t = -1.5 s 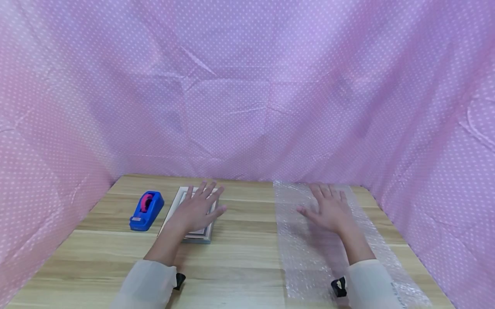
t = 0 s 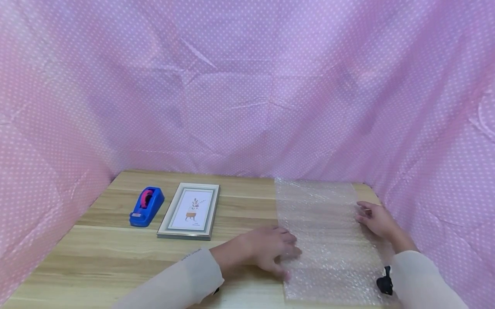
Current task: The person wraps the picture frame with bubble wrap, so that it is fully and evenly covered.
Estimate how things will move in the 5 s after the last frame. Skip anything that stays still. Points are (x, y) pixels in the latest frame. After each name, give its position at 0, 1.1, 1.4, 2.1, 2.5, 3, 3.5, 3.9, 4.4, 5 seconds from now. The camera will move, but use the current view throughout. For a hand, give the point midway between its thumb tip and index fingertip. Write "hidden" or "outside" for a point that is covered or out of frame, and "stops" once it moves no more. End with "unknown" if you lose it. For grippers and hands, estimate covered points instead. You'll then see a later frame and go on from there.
clear bubble wrap sheet: (327, 233) (324, 234) (319, 234) (309, 234) (304, 235) (294, 234) (283, 233) (275, 233) stops
left hand: (296, 268) (287, 278) (282, 279) (270, 283) (265, 283) (254, 283) (240, 283) (228, 281) stops
right hand: (359, 212) (352, 214) (348, 215) (339, 216) (333, 216) (325, 215) (315, 214) (307, 214) (305, 225) (311, 243)

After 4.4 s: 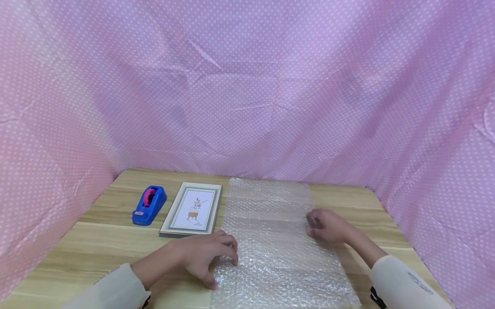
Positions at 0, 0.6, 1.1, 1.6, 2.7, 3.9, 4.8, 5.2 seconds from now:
clear bubble wrap sheet: (272, 234) (273, 234) (276, 234) (280, 237) (284, 239) stops
left hand: (225, 281) (227, 281) (236, 288) (247, 299) (270, 303) (248, 229) stops
right hand: (306, 228) (312, 246) (316, 244) (322, 243) (326, 234) (332, 259) (330, 265) (330, 266)

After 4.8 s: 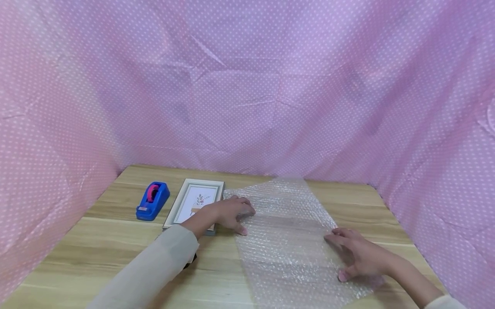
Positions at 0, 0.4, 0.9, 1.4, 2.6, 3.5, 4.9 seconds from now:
left hand: (250, 225) (248, 222) (215, 192) (195, 186) (184, 182) (185, 184) (184, 180)

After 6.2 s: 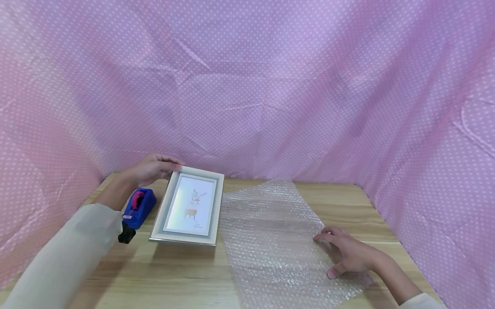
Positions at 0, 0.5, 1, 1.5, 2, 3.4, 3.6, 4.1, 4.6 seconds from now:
picture frame with deer print: (191, 205) (218, 202) (243, 205) (262, 211) (273, 219) (273, 230) (273, 232) (275, 236) (276, 237)
left hand: (179, 169) (204, 164) (228, 167) (247, 173) (260, 182) (261, 197) (262, 199) (264, 202) (262, 207)

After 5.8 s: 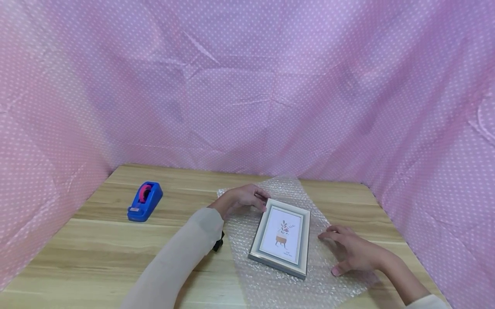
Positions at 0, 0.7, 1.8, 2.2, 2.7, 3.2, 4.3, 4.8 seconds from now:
left hand: (267, 207) (265, 208) (260, 204) (260, 205) stops
right hand: (326, 258) (344, 248) (343, 253) (343, 253) (345, 252) (344, 252) (328, 223) (295, 220)

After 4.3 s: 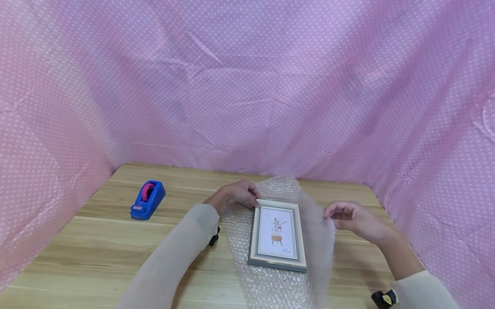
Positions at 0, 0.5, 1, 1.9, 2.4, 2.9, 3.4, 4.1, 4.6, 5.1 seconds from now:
clear bubble wrap sheet: (282, 277) (279, 276) (282, 246) (279, 246) (279, 247) (278, 245) (277, 239) stops
left hand: (257, 205) (257, 205) (257, 205) (257, 205) (243, 233) (246, 250) (246, 251) (246, 250) (245, 247) (229, 207)
right hand: (329, 224) (295, 220) (276, 227) (262, 240) (260, 240) (264, 236) (291, 227) (290, 235) stops

